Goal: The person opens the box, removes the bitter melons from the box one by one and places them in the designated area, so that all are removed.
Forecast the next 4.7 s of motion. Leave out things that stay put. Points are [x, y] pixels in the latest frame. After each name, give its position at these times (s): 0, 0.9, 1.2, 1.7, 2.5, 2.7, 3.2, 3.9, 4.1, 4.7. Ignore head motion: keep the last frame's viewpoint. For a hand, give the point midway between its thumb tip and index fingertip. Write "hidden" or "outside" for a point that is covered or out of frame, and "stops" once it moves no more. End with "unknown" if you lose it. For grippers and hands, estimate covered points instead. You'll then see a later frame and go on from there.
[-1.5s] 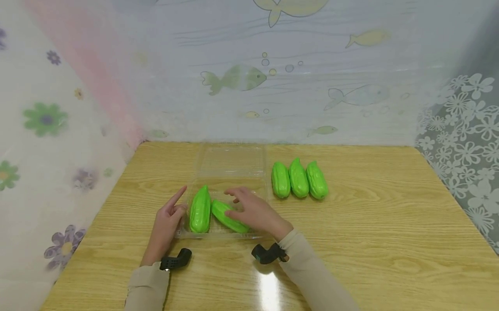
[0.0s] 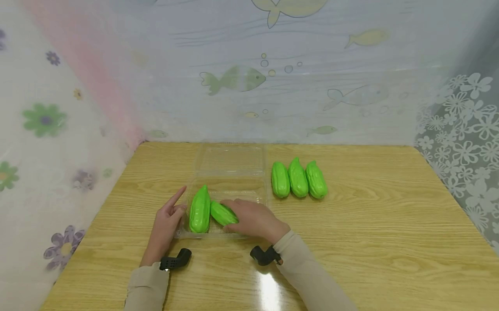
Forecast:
green bitter melon: [228, 216] [229, 208] [229, 206] [235, 197] [245, 190] [251, 186] [263, 180] [281, 173] [286, 172] [302, 165]
right hand: [221, 215] [222, 206] [222, 203] [230, 195] [239, 185] [244, 182] [256, 174] [277, 167] [283, 166] [301, 161]

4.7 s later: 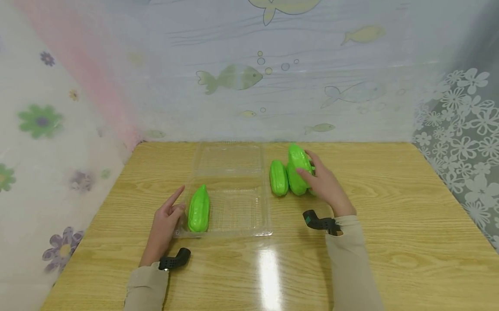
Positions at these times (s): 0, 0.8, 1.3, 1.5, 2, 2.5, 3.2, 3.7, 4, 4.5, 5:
green bitter melon: [300, 163] [319, 161] [328, 167] [329, 170] [333, 173] [332, 175] [330, 177] stops
right hand: [299, 159] [319, 156] [328, 159] [330, 161] [333, 165] [332, 167] [331, 169] [333, 166] [339, 163] [337, 157] [320, 156]

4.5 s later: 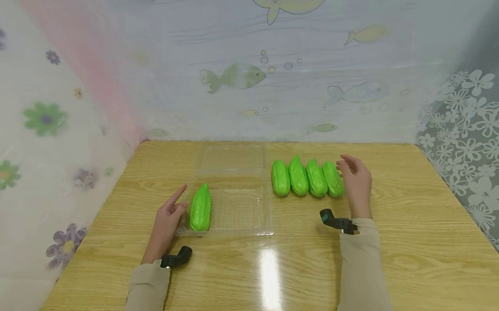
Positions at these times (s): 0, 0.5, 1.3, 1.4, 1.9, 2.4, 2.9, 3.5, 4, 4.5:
right hand: [340, 157] [322, 156] [276, 164] [270, 166] [254, 176] [239, 184] [220, 198] [210, 207] [207, 212] [205, 210]

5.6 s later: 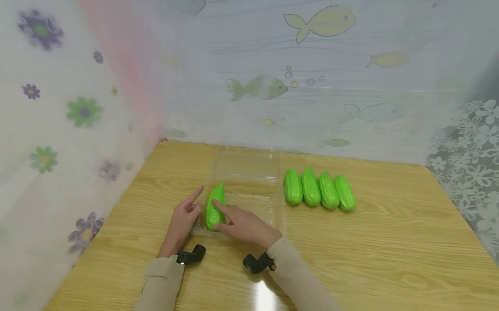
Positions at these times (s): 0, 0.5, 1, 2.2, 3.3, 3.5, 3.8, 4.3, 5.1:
green bitter melon: [215, 207] [217, 203] [223, 199] [246, 194] [284, 177] [293, 176] [308, 174] [329, 169] [357, 174]
right hand: [211, 212] [208, 212] [214, 209] [248, 204] [282, 177] [291, 176] [305, 172] [329, 167] [360, 172]

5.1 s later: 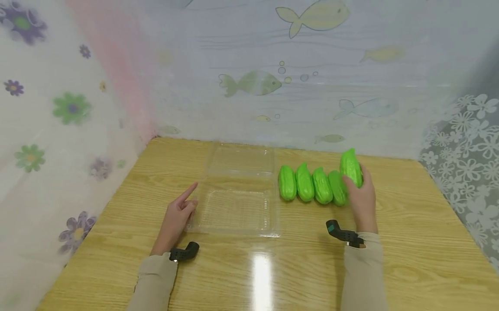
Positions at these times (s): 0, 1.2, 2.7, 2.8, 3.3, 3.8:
green bitter melon: [351, 170] [358, 180] [352, 189] stops
right hand: [353, 168] [360, 178] [363, 181] [363, 181] [361, 182] [357, 185]

